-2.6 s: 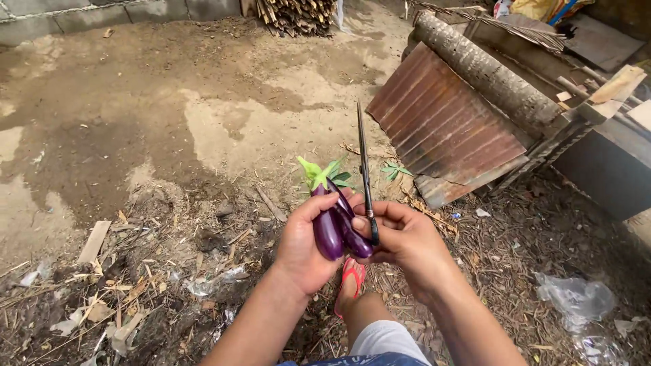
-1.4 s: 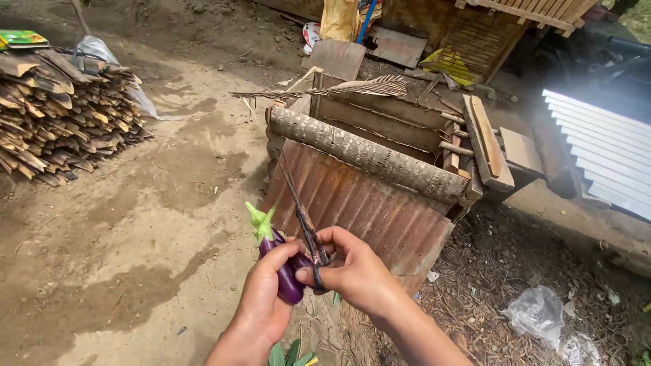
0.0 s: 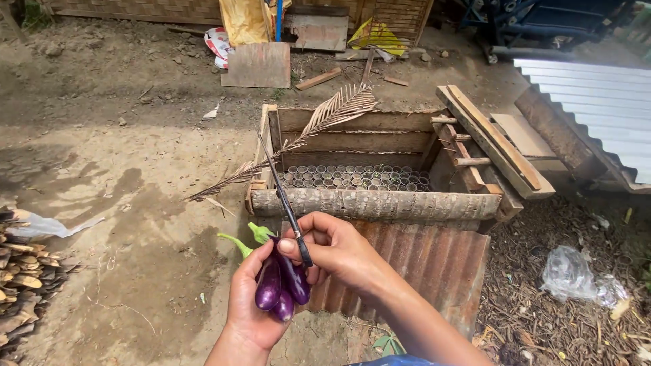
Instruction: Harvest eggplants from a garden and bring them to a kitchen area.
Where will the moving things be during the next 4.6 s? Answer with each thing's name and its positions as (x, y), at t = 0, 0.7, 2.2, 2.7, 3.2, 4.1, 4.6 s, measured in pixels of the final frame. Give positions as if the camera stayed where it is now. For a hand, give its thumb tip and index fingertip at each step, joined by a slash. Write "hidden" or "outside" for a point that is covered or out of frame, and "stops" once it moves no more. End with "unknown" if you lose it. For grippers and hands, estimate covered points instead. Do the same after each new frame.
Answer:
bunch of purple eggplants: (278, 277) (226, 224) (236, 237) (351, 319) outside outside outside
black-handled metal scissors: (288, 208) (239, 162) (234, 173) (381, 197) (587, 295) (594, 287) (575, 292)
left hand: (268, 245)/(286, 248) (227, 187)/(248, 194) (233, 198)/(253, 213) (355, 265)/(376, 286) outside outside (510, 354)/outside
right hand: (287, 244)/(288, 238) (238, 208)/(254, 187) (232, 222)/(254, 203) (367, 254)/(386, 228) (561, 361)/(567, 326) (585, 358)/(584, 320) (567, 365)/(566, 327)

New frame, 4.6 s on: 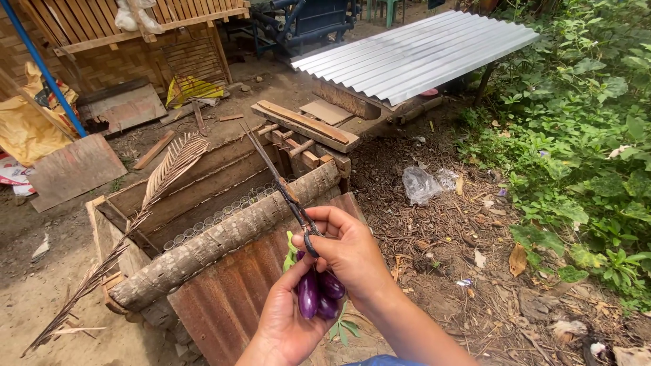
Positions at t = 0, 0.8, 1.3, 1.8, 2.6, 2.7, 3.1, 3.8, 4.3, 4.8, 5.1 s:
bunch of purple eggplants: (316, 287) outside outside outside outside outside outside (47, 95) (144, 54) (216, 31) (244, 18)
black-handled metal scissors: (287, 193) (175, 274) outside outside outside outside outside (47, 72) (148, 37) (225, 17) (254, 7)
left hand: (306, 257)/(318, 259) (166, 346)/(184, 340) outside outside outside outside outside (48, 90)/(50, 93) (146, 50)/(144, 56) (217, 26)/(220, 28) (244, 14)/(248, 17)
right hand: (302, 237)/(303, 217) (166, 310)/(170, 317) outside outside outside outside outside (39, 80)/(45, 83) (141, 44)/(146, 47) (219, 22)/(222, 26) (249, 12)/(251, 15)

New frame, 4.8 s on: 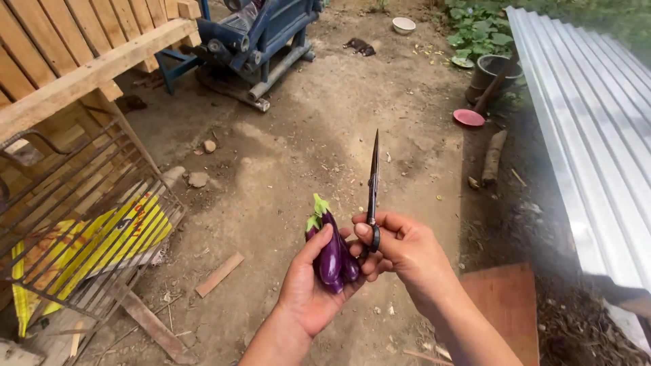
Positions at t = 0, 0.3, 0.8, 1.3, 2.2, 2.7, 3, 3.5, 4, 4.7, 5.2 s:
bunch of purple eggplants: (332, 252) (318, 116) (347, 6) outside outside outside outside outside outside outside outside
black-handled metal scissors: (373, 190) (354, 78) (365, 9) outside outside outside outside outside outside outside outside
left hand: (321, 226)/(340, 232) (311, 100)/(324, 108) outside/(359, 5) outside outside outside outside outside outside outside outside
right hand: (361, 226)/(352, 225) (349, 101)/(344, 104) (367, 23)/(366, 23) outside outside outside outside outside outside outside outside

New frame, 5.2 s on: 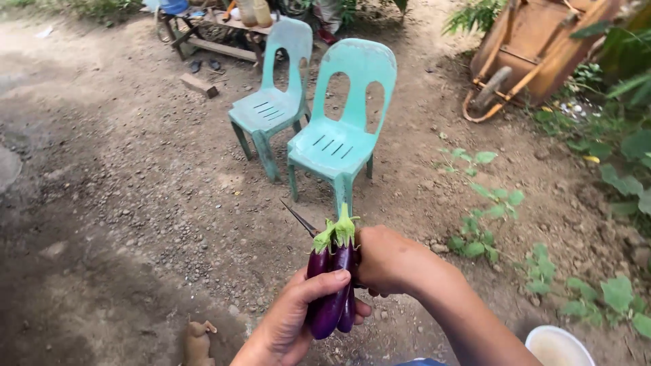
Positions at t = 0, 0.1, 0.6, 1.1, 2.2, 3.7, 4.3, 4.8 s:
bunch of purple eggplants: (332, 283) (319, 276) (200, 205) (73, 214) outside outside outside outside
black-handled metal scissors: (307, 227) (298, 223) (204, 171) (61, 175) outside outside outside outside
left hand: (341, 275)/(355, 267) (325, 266)/(342, 259) (188, 196)/(215, 182) (47, 209)/(65, 199) outside outside outside outside
right hand: (351, 276)/(355, 270) (340, 268)/(335, 259) (221, 193)/(209, 188) (98, 182)/(80, 186) outside outside outside outside

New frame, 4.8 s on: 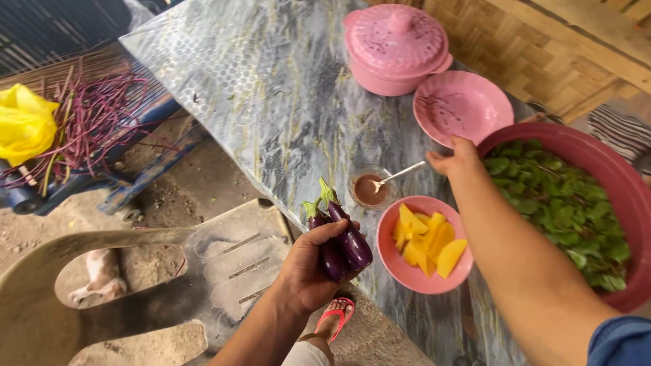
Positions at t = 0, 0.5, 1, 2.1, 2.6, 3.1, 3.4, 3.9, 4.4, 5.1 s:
bunch of purple eggplants: (340, 239) (352, 230) (373, 233) (332, 209) (364, 191) outside outside outside outside outside
pink plate with branch pattern: (463, 108) (467, 103) (449, 117) (443, 120) (410, 137) outside outside hidden outside outside
left hand: (342, 224)/(350, 224) (355, 216)/(363, 218) (378, 218)/(389, 218) (333, 192)/(344, 193) (369, 180)/(373, 179) outside outside outside outside outside
right hand: (450, 133)/(441, 143) (448, 124)/(445, 121) (427, 136)/(423, 132) (416, 131)/(410, 127) (394, 175)/(382, 177) outside/(650, 350) outside outside outside outside

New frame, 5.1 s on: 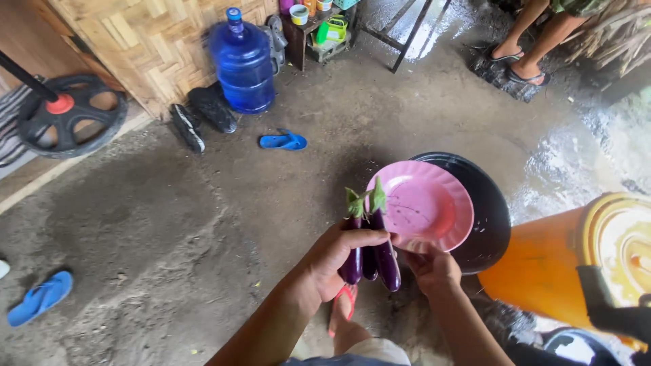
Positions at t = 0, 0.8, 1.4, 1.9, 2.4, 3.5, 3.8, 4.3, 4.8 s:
bunch of purple eggplants: (368, 245) (371, 223) (361, 222) (384, 209) (338, 225) outside hidden hidden hidden
pink plate with branch pattern: (419, 206) (435, 212) (435, 217) (443, 188) (373, 168) outside outside outside outside
left hand: (386, 236)/(395, 234) (375, 216)/(377, 214) (366, 215)/(369, 216) (390, 200)/(394, 199) (337, 213)/(343, 209) outside unknown
right hand: (435, 240)/(426, 238) (442, 222)/(443, 222) (434, 239)/(436, 237) (447, 218)/(448, 215) (407, 192)/(402, 185) outside outside outside outside

